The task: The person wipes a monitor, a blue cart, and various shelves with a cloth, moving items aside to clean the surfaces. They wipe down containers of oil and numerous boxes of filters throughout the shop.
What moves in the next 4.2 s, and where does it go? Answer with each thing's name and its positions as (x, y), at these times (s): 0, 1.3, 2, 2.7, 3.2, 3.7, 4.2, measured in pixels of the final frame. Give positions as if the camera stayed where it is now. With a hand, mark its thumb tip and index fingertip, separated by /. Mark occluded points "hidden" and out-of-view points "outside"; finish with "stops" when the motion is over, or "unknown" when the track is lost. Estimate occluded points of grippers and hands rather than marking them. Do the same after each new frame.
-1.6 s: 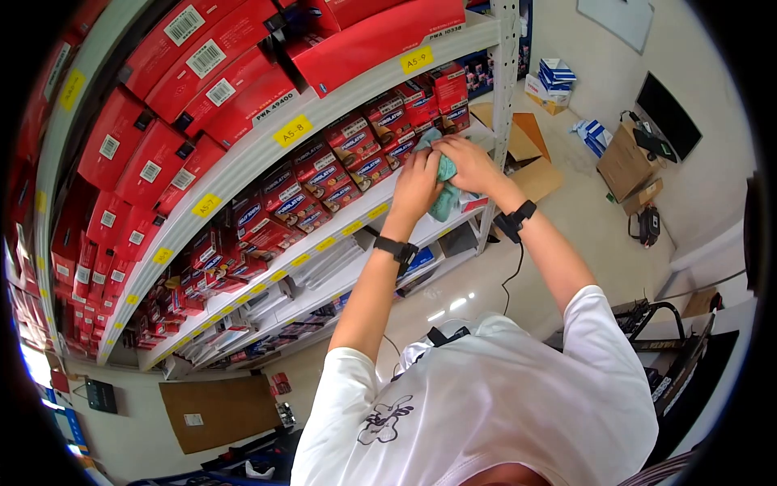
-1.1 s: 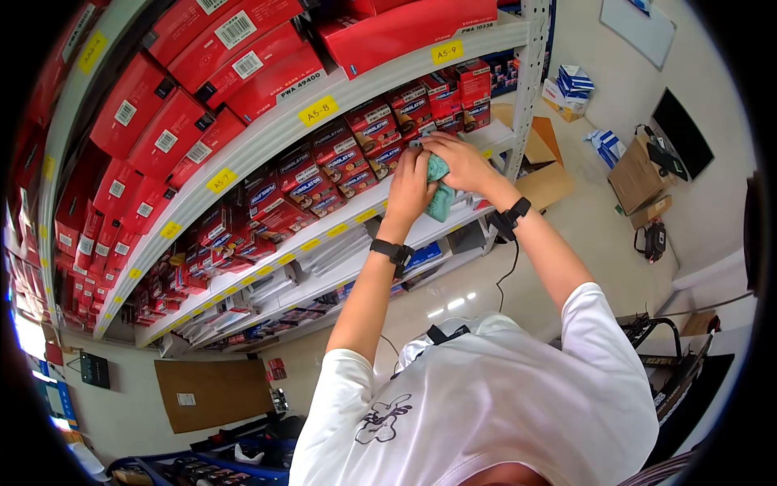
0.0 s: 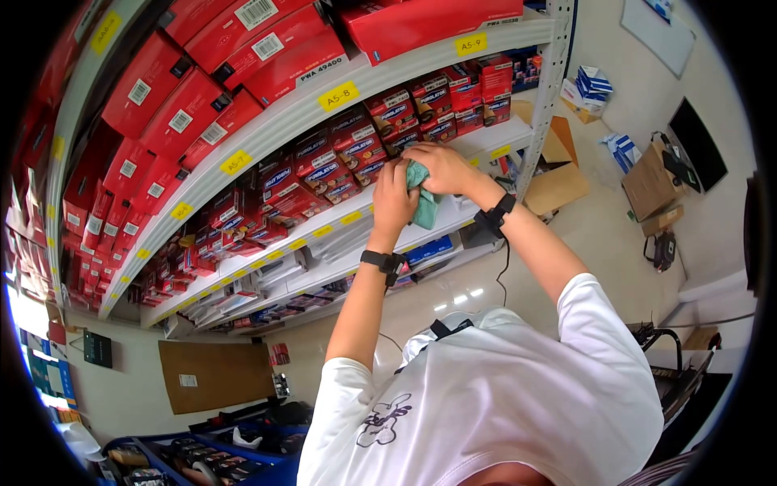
teal cleaning cloth: (420, 190) (376, 219) (340, 236) (388, 208) (454, 182) (496, 189) (525, 172)
left hand: (412, 187)/(406, 161) (367, 221)/(361, 199) (334, 236)/(325, 213) (384, 214)/(382, 190) (446, 183)/(451, 158) (489, 188)/(499, 160) (521, 164)/(526, 141)
right hand: (423, 174)/(406, 156) (378, 210)/(359, 195) (343, 228)/(325, 211) (394, 208)/(380, 184) (459, 182)/(451, 153) (505, 190)/(508, 151) (517, 187)/(532, 146)

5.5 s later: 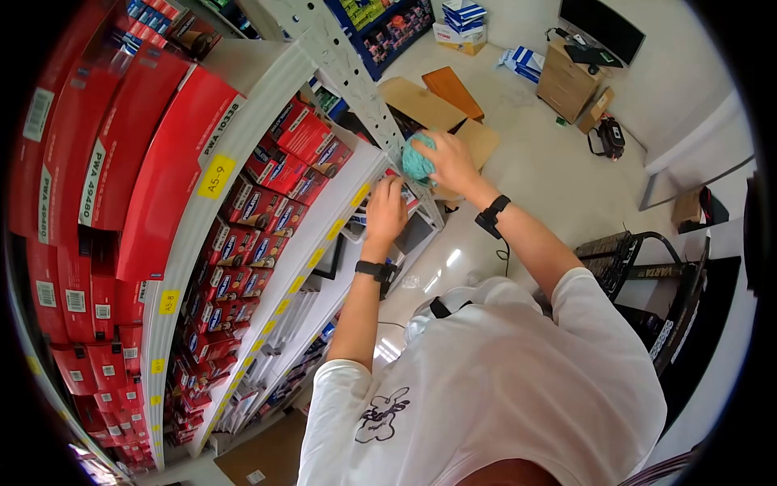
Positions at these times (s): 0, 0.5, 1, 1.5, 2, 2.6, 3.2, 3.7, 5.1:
teal cleaning cloth: (418, 159) (438, 192) (424, 190) (426, 201) (453, 199) (522, 148) (566, 120) (550, 68) (488, 0)
left hand: (398, 197)/(400, 177) (405, 208)/(410, 199) (406, 211)/(412, 203) (403, 223)/(410, 215) (423, 218)/(432, 211) (491, 172)/(498, 168) (511, 122)/(515, 119) (507, 78)/(508, 77) (468, 0)/(465, 3)
right hand: (431, 166)/(414, 142) (448, 193)/(437, 182) (432, 189)/(428, 169) (429, 199)/(432, 180) (458, 199)/(459, 175) (526, 151)/(527, 124) (570, 125)/(570, 102) (554, 70)/(550, 51) (492, 1)/outside

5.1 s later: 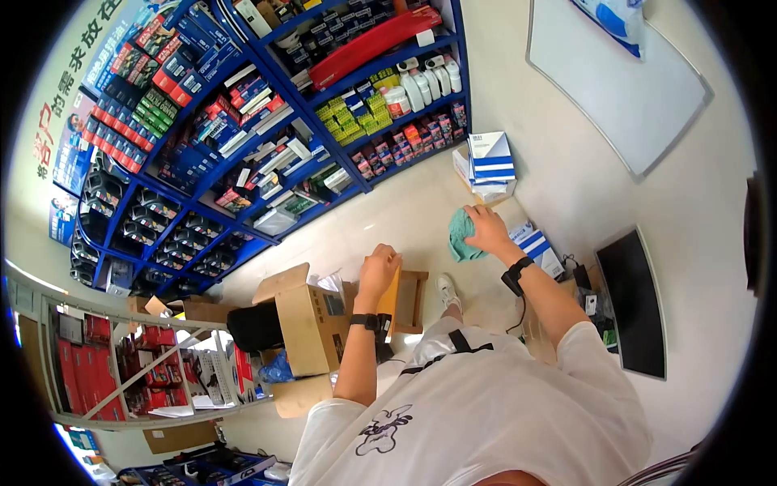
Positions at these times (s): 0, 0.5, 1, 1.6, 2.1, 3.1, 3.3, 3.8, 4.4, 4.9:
teal cleaning cloth: (461, 234) (440, 177) (408, 147) (377, 104) (327, 97) (336, 95) (347, 89) (379, 75) (413, 59) (427, 53)
left hand: (398, 255)/(394, 254) (386, 196)/(386, 197) (375, 179)/(378, 177) (353, 134)/(356, 132) (326, 114)/(327, 112) (336, 99)/(329, 88) (348, 93)/(341, 83) (379, 79)/(374, 68) (410, 62)/(408, 53) (404, 69)/(405, 64)
right hand: (469, 238)/(466, 207) (446, 179)/(440, 153) (414, 149)/(408, 125) (386, 109)/(372, 92) (338, 100)/(323, 90) (340, 98)/(332, 88) (353, 91)/(345, 83) (384, 75)/(378, 68) (419, 61)/(410, 51) (437, 53)/(427, 45)

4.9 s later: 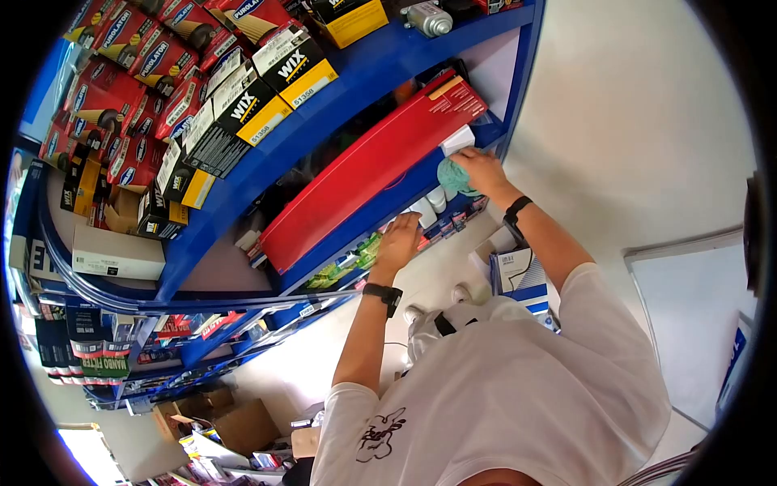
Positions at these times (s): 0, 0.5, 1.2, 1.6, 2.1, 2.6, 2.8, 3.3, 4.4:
teal cleaning cloth: (453, 176) (452, 176) (356, 251) (246, 326) (208, 320) (248, 309) (250, 317) (252, 330) (240, 339)
left hand: (419, 232)/(418, 216) (389, 252)/(390, 239) (326, 291)/(327, 280) (266, 323)/(256, 318) (239, 324)/(215, 326) (271, 320)/(252, 316) (274, 327)/(256, 322) (252, 336)/(241, 329) (239, 341)/(229, 332)
right hand: (471, 175)/(452, 159) (468, 179)/(451, 160) (380, 250)/(353, 240) (257, 321)/(237, 326) (219, 323)/(203, 323) (259, 315)/(246, 315) (263, 321)/(247, 320) (258, 326)/(243, 321) (237, 329)/(232, 325)

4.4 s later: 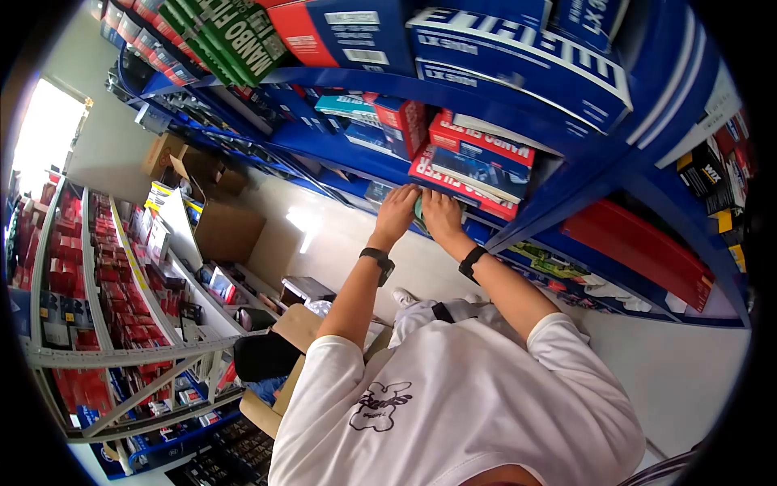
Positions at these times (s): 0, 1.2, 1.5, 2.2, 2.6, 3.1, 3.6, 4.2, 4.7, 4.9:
teal cleaning cloth: (419, 209) (349, 180) (339, 171) (315, 162) (306, 160) (289, 160) (278, 154) (285, 156) (322, 165) (341, 171)
left hand: (412, 208)/(418, 191) (336, 176)/(342, 157) (319, 173)/(323, 150) (293, 165)/(295, 141) (285, 162)/(289, 140) (273, 157)/(281, 138) (276, 154)/(280, 133) (289, 152)/(289, 132) (326, 166)/(330, 142) (344, 170)/(353, 147)
right hand: (428, 197)/(428, 188) (353, 171)/(353, 164) (333, 168)/(333, 156) (303, 157)/(306, 147) (296, 156)/(297, 145) (290, 158)/(289, 141) (278, 152)/(282, 132) (289, 148)/(290, 132) (331, 162)/(335, 146) (350, 170)/(356, 153)

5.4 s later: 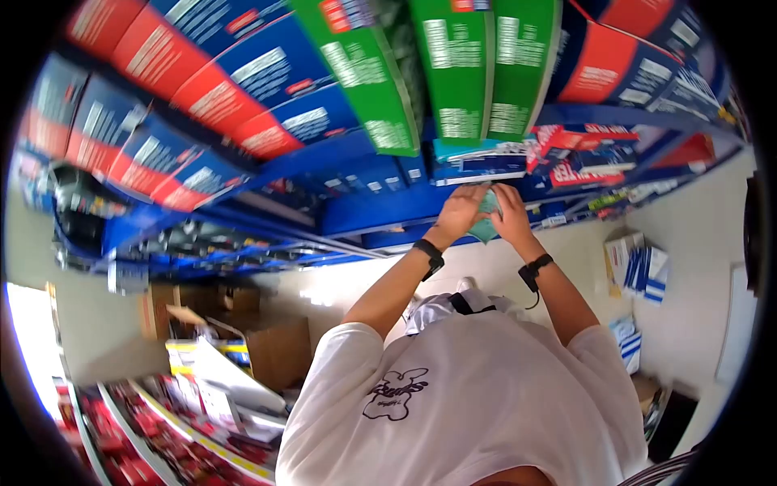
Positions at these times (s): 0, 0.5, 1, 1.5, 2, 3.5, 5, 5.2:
teal cleaning cloth: (487, 215) (453, 220) (359, 251) (281, 260) (275, 261) (217, 270) (183, 271) (183, 269)
left hand: (485, 215)/(484, 185) (446, 222)/(451, 203) (358, 264)/(350, 242) (293, 270)/(274, 254) (282, 266)/(266, 250) (221, 275)/(210, 263) (195, 282)/(182, 270) (190, 278)/(180, 266)
right hand: (494, 210)/(494, 187) (463, 225)/(456, 203) (375, 253)/(355, 243) (286, 263)/(272, 260) (274, 263)/(265, 259) (215, 269)/(206, 265) (191, 268)/(181, 261) (189, 267)/(182, 257)

